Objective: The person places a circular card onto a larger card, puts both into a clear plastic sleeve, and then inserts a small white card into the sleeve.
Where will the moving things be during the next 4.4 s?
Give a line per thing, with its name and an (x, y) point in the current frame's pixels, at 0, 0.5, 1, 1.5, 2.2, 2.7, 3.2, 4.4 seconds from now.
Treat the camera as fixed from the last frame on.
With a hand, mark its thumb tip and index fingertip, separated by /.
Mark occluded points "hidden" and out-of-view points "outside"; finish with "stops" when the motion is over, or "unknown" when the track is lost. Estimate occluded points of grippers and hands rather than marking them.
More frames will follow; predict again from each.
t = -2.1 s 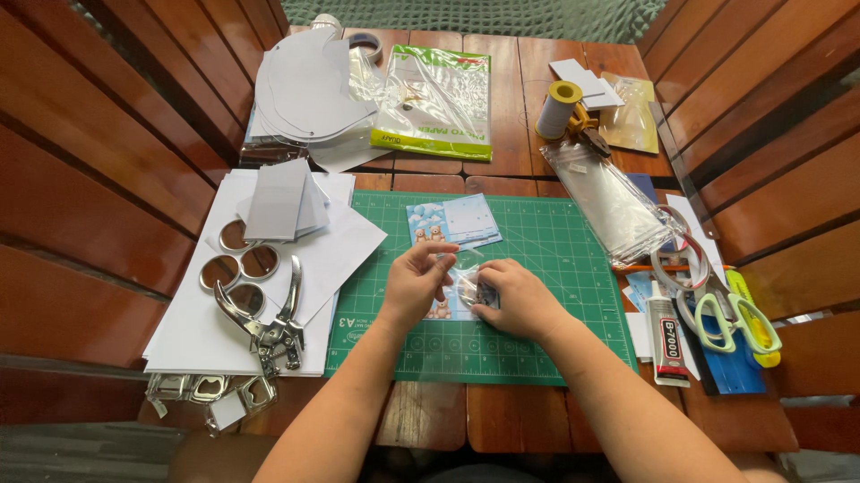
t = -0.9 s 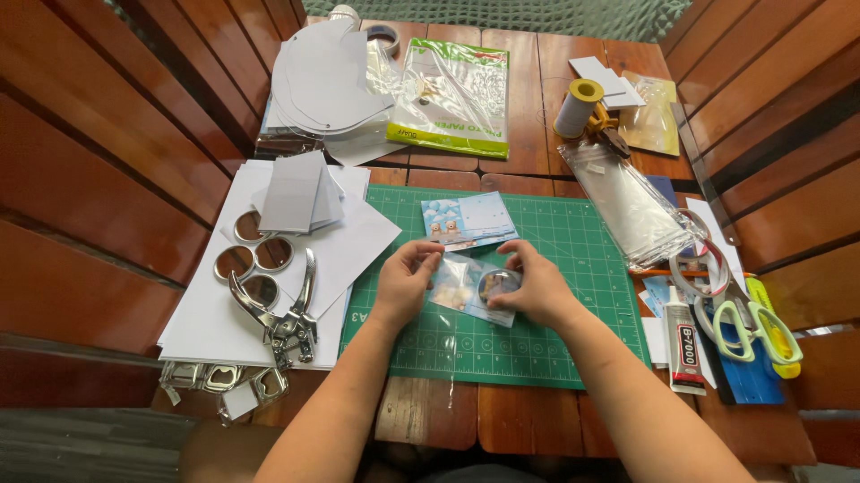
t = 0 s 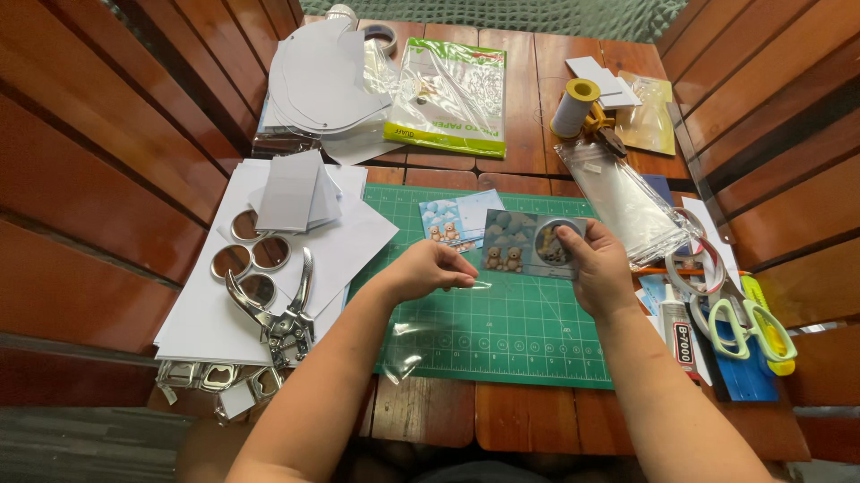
blue teddy bear card: (532, 244) (517, 271) stops
round photo badge: (556, 243) (541, 264) stops
clear plastic sleeve: (430, 322) (427, 312) stops
right hand: (559, 227)/(563, 225) (543, 248)/(547, 240) (546, 252)/(545, 237) (543, 254)/(544, 239) stops

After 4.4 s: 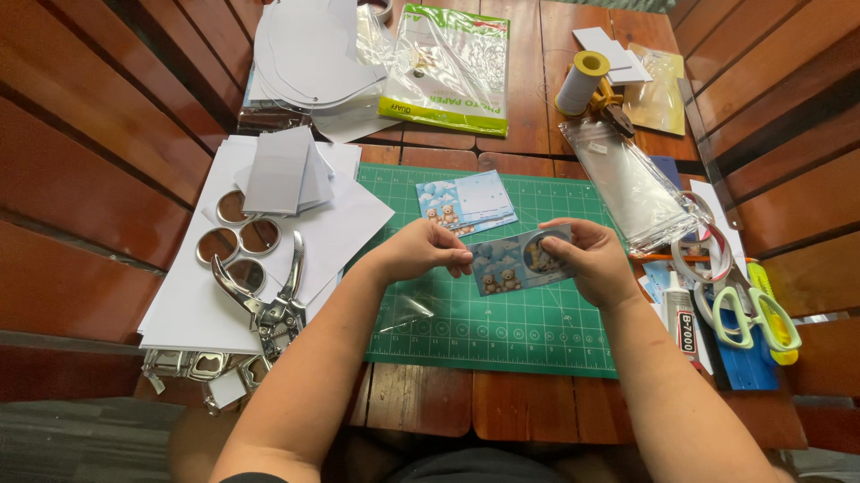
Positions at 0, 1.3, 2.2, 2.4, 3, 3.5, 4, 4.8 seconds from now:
blue teddy bear card: (521, 262) (520, 267) (518, 267) (516, 269) (509, 276) (512, 267) (518, 262) (529, 256)
clear plastic sleeve: (425, 294) (424, 306) (421, 317) (418, 321) (416, 329) (424, 307) (421, 292) (430, 276)
left hand: (469, 260)/(473, 263) (473, 254)/(479, 258) (475, 255)/(480, 253) (476, 257)/(476, 251) (475, 265)/(473, 259) (478, 265)/(476, 247) (464, 259)/(465, 252) (477, 238)/(481, 237)
right hand: (543, 242)/(545, 224) (542, 243)/(543, 226) (536, 243)/(537, 226) (537, 244)/(537, 227) (527, 249)/(526, 233) (530, 242)/(530, 228) (541, 244)/(543, 230) (557, 243)/(560, 226)

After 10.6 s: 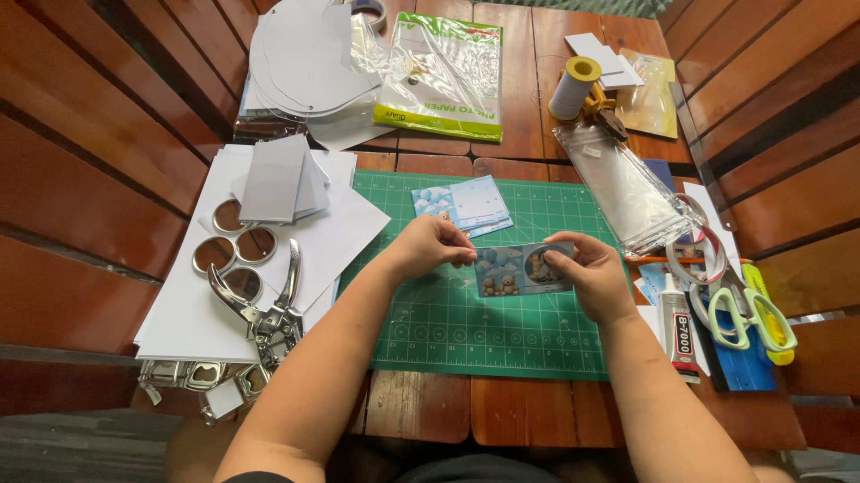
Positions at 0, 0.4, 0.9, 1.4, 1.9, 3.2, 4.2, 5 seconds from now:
blue teddy bear card: (523, 270) (524, 270) (526, 268) (528, 263) (546, 243) (526, 274) stops
round photo badge: (546, 266) (547, 266) (549, 264) (551, 259) (576, 240) (550, 270) stops
clear plastic sleeve: (430, 283) (430, 283) (432, 284) (434, 281) (440, 265) (437, 283) stops
left hand: (471, 259)/(475, 252) (470, 258)/(472, 251) (475, 256)/(477, 253) (473, 254)/(478, 249) (489, 225)/(493, 223) (476, 259)/(478, 256) (475, 266)/(472, 261) (471, 287)/(474, 276)
right hand: (543, 256)/(545, 238) (543, 256)/(546, 238) (546, 253)/(548, 234) (548, 249)/(551, 230) (575, 227)/(579, 208) (546, 264)/(548, 245) (537, 265)/(540, 246) (542, 259)/(544, 241)

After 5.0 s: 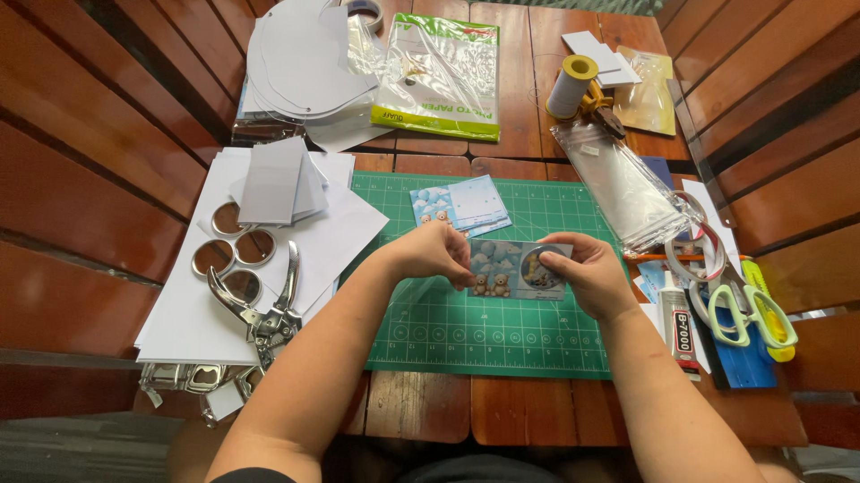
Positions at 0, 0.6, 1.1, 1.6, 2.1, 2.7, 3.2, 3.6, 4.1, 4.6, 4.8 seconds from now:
blue teddy bear card: (519, 270) (512, 275) (502, 276) (494, 282) (488, 278) (489, 270) (484, 269) (478, 269) (480, 267) (464, 278) (468, 277)
round photo badge: (543, 268) (535, 274) (525, 272) (517, 274) (511, 267) (511, 255) (505, 250) (499, 248) (500, 247) (483, 263) (487, 262)
clear plastic sleeve: (433, 287) (434, 287) (435, 287) (438, 293) (441, 292) stops
left hand: (469, 287)/(472, 275) (471, 281)/(461, 268) (479, 289)/(485, 269) (493, 282)/(505, 251) (497, 284)/(490, 266) (500, 271)/(495, 256) (506, 264)/(503, 246) (510, 254)/(502, 243) (504, 256)/(494, 251) stops
right hand: (540, 257)/(542, 239) (530, 262)/(533, 245) (518, 266)/(520, 248) (509, 268)/(511, 248) (519, 265)/(517, 242) (524, 261)/(531, 227) (516, 258)/(523, 230) (519, 260)/(519, 231) (529, 255)/(527, 238) (511, 275)/(511, 259) (514, 270)/(515, 254)

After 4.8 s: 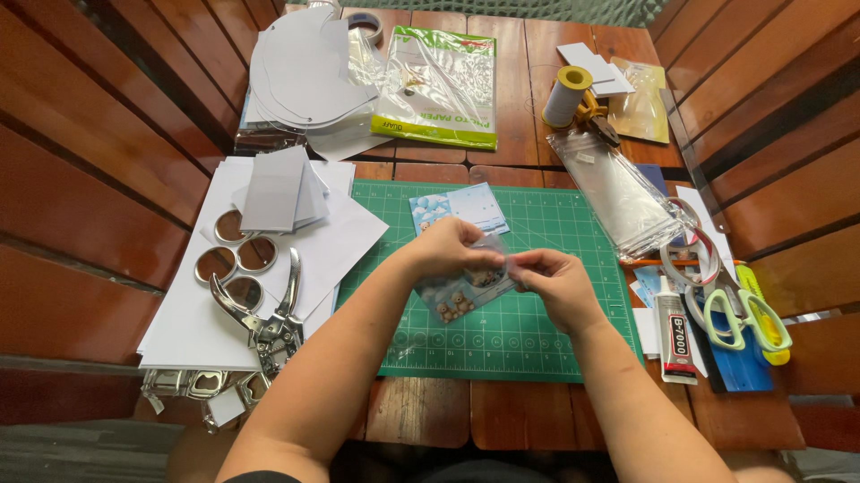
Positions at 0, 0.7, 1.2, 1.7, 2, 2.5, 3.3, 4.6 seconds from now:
blue teddy bear card: (466, 282) (476, 286) (467, 294) (472, 301) (471, 303) (473, 307) (468, 306) (457, 313)
round photo badge: (485, 267) (497, 276) (490, 287) (493, 289) (494, 293) (495, 299) (490, 297) (479, 306)
left hand: (500, 267)/(490, 262) (496, 276)/(489, 273) (499, 281)/(491, 279) (506, 281)/(490, 279) (498, 285)/(484, 283) (493, 291)/(483, 291) (494, 290)/(488, 290) (494, 299)/(492, 298)
right hand: (512, 275)/(513, 259) (517, 277)/(521, 267) (513, 290)/(518, 279) (517, 285)/(514, 268) (513, 288)/(507, 272) (508, 297)/(500, 279) (510, 292)/(513, 281) (500, 300)/(505, 283)

